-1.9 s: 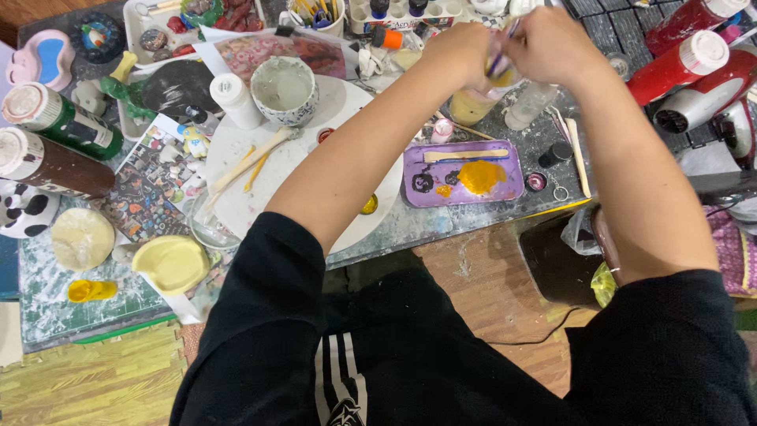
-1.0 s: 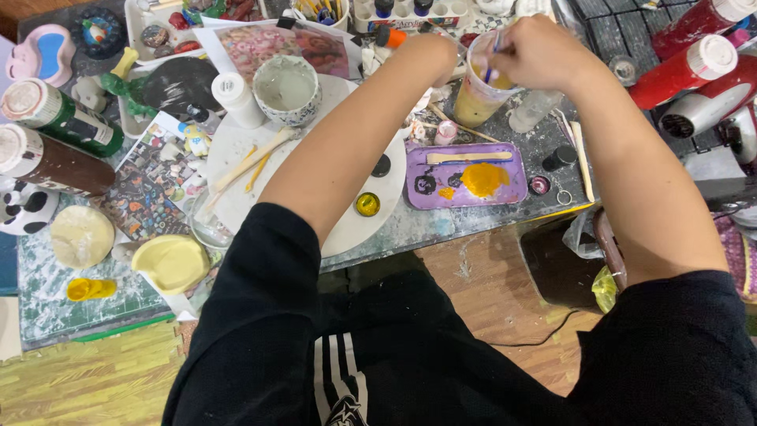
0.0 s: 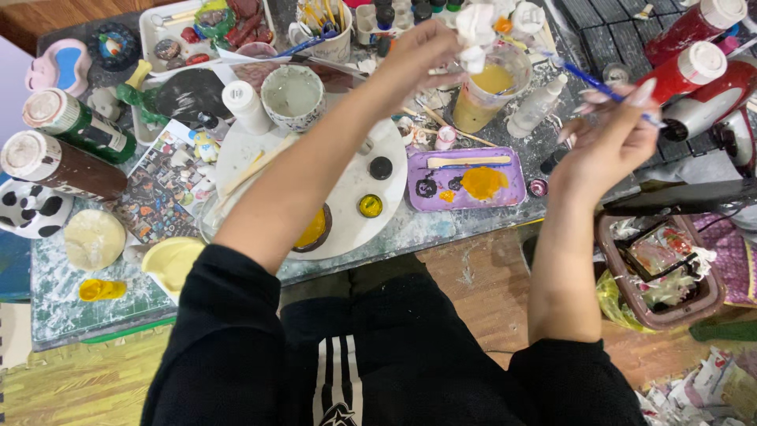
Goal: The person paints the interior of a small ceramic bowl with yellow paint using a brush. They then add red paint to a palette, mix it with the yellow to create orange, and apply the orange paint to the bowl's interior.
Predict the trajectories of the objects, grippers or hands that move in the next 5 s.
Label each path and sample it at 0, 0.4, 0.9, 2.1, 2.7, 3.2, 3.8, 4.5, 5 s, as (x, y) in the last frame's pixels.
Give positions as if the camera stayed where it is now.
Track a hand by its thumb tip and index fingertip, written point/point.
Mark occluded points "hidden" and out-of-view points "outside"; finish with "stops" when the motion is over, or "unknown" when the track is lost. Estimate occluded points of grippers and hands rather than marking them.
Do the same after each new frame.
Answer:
blue-handled paintbrush: (582, 75) (541, 101) (539, 133) (543, 145) (510, 170) (523, 230) (490, 306) (505, 269) (533, 236)
crumpled white tissue: (475, 35) (468, 53) (466, 75) (376, 93) stops
small red paint jar: (335, 142) (335, 142) (335, 142) (335, 142) (345, 144) (366, 189) (385, 226) stops
left hand: (460, 44)/(454, 46) (456, 68)/(449, 52) (452, 82)/(441, 76) (344, 100)/(340, 96) (348, 168)/(335, 135) (365, 200)/(368, 166) (377, 239)/(384, 201) stops
right hand: (648, 93)/(617, 91) (596, 119)/(571, 117) (588, 155)/(579, 149) (589, 168)/(578, 160) (555, 187)/(546, 181) (578, 251)/(570, 245) (520, 332)/(529, 323) (553, 285)/(554, 276) (591, 240)/(583, 239)

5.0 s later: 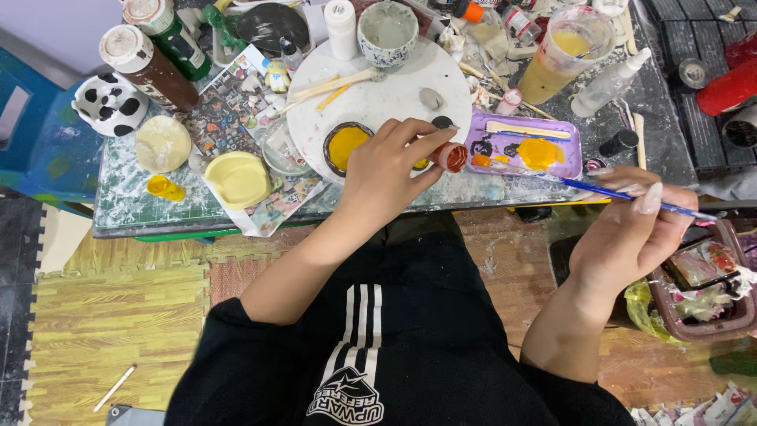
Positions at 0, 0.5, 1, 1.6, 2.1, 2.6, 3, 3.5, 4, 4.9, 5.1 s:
blue-handled paintbrush: (591, 188) (601, 200) (601, 177) (639, 171) (600, 175) (596, 167) (596, 171) (604, 165) (588, 162) (574, 157) (569, 156)
small red paint jar: (451, 156) (458, 155) (430, 113) (402, 86) stops
left hand: (436, 167)/(452, 130) (438, 166)/(457, 128) (425, 136)/(423, 109) (402, 106)/(397, 67) (448, 166)/(446, 130) (490, 188)/(492, 157) (501, 177)/(481, 126) (492, 172)/(477, 129) stops
right hand: (653, 193)/(643, 194) (647, 206)/(646, 207) (678, 184)/(659, 190) (677, 169)/(674, 182) (623, 167)/(622, 182) (620, 157)/(616, 169) (614, 160)/(613, 172) (622, 153)/(619, 170) (599, 150)/(596, 167) (589, 145)/(589, 157) (588, 143)/(589, 159)

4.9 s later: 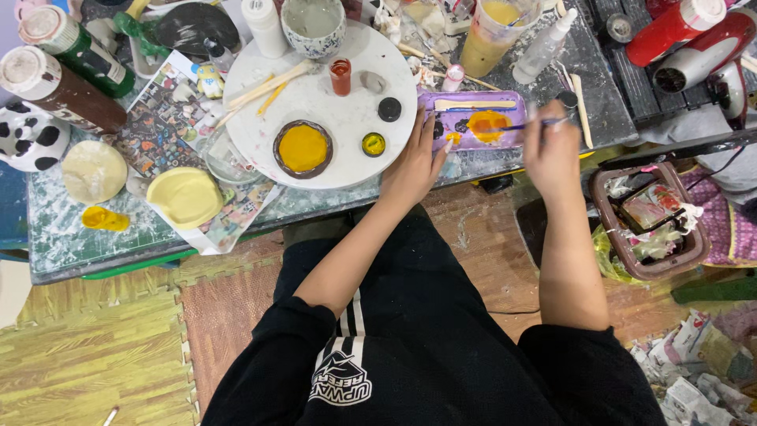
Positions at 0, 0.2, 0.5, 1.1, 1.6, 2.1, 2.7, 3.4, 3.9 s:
blue-handled paintbrush: (523, 125) (518, 125) (532, 130) (527, 126) (532, 132) (533, 132) (549, 138) (541, 138) (539, 139)
left hand: (448, 149)/(428, 115) (447, 148)/(429, 115) (443, 145)/(428, 115) (441, 144)/(428, 115) (441, 144)/(428, 116) (425, 149)/(426, 113) (431, 146)/(426, 114) stops
right hand: (535, 112)/(537, 123) (533, 110)/(536, 125) (542, 109)/(544, 126) (544, 115)/(549, 126) (545, 116)/(549, 132) (548, 119)/(551, 136) (550, 122)/(548, 134) (550, 119)/(550, 135) (555, 125)/(556, 141)

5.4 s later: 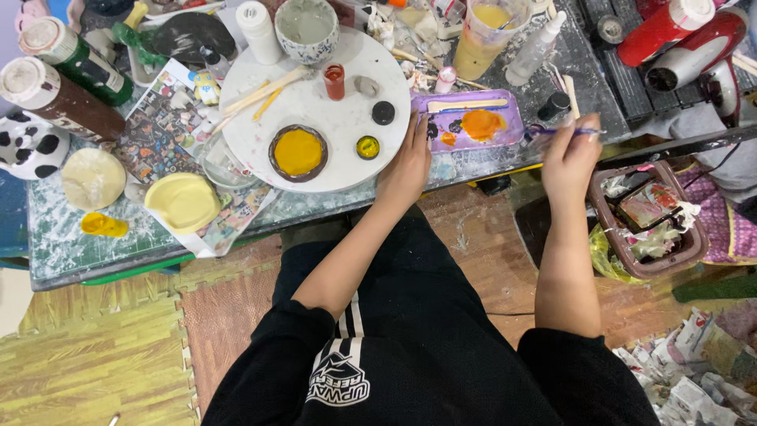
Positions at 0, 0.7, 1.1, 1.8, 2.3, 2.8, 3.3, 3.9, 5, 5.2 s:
blue-handled paintbrush: (546, 131) (537, 126) (540, 136) (528, 124) (528, 133) (536, 132) (544, 140) (528, 136) (540, 140) (543, 135)
pink printed reference photo: hidden hidden hidden outside outside (377, 7) (388, 8) (375, 18) stops
left hand: (428, 146)/(421, 115) (428, 144)/(421, 114) (428, 144)/(423, 114) (412, 108)/(416, 100) outside outside outside (439, 142)/(448, 104) (424, 150)/(417, 116) (424, 149)/(417, 116)
right hand: (559, 116)/(558, 131) (553, 116)/(555, 131) (552, 117)/(553, 131) (544, 120)/(544, 134) (543, 131)/(537, 139) (554, 130)/(546, 138) (551, 134)/(543, 144) (549, 133)/(544, 146) (551, 130)/(546, 143) (551, 127)/(543, 141)

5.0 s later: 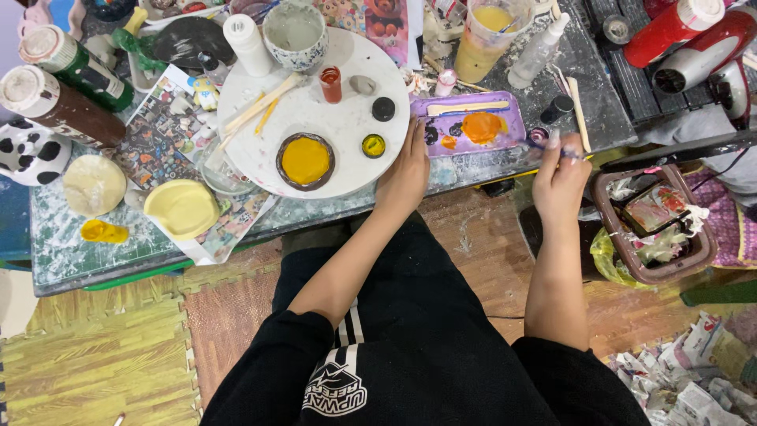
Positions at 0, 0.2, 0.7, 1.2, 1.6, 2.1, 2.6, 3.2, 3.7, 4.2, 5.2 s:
blue-handled paintbrush: (542, 146) (544, 140) (544, 136) (542, 133) (541, 132) (547, 105) (521, 130) (535, 129) (526, 124) (509, 143) (514, 123)
right hand: (553, 136)/(548, 149) (552, 133)/(544, 147) (551, 123)/(545, 138) (550, 125)/(549, 141) (547, 121)/(545, 136) (563, 87)/(559, 103) (515, 124)/(520, 132) (543, 123)/(544, 131) (536, 113)/(538, 125) (511, 133)/(510, 137) (525, 108)/(529, 122)

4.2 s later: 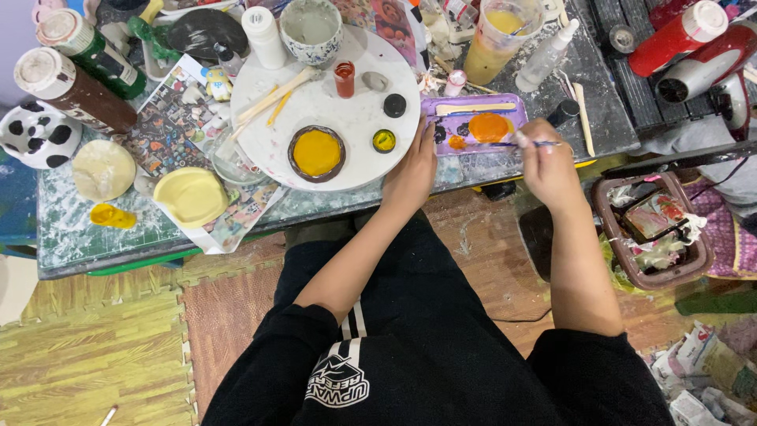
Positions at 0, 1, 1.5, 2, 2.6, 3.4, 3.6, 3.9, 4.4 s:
blue-handled paintbrush: (518, 144) (523, 125) (535, 126) (532, 121) (547, 120) (545, 128) (541, 130) (555, 128) (570, 106)
right hand: (520, 134)/(518, 138) (535, 110)/(538, 125) (547, 112)/(549, 126) (538, 109)/(542, 126) (562, 98)/(560, 113) (552, 113)/(552, 130) (558, 113)/(555, 127) (564, 115)/(556, 130) (631, 93)/(602, 118)

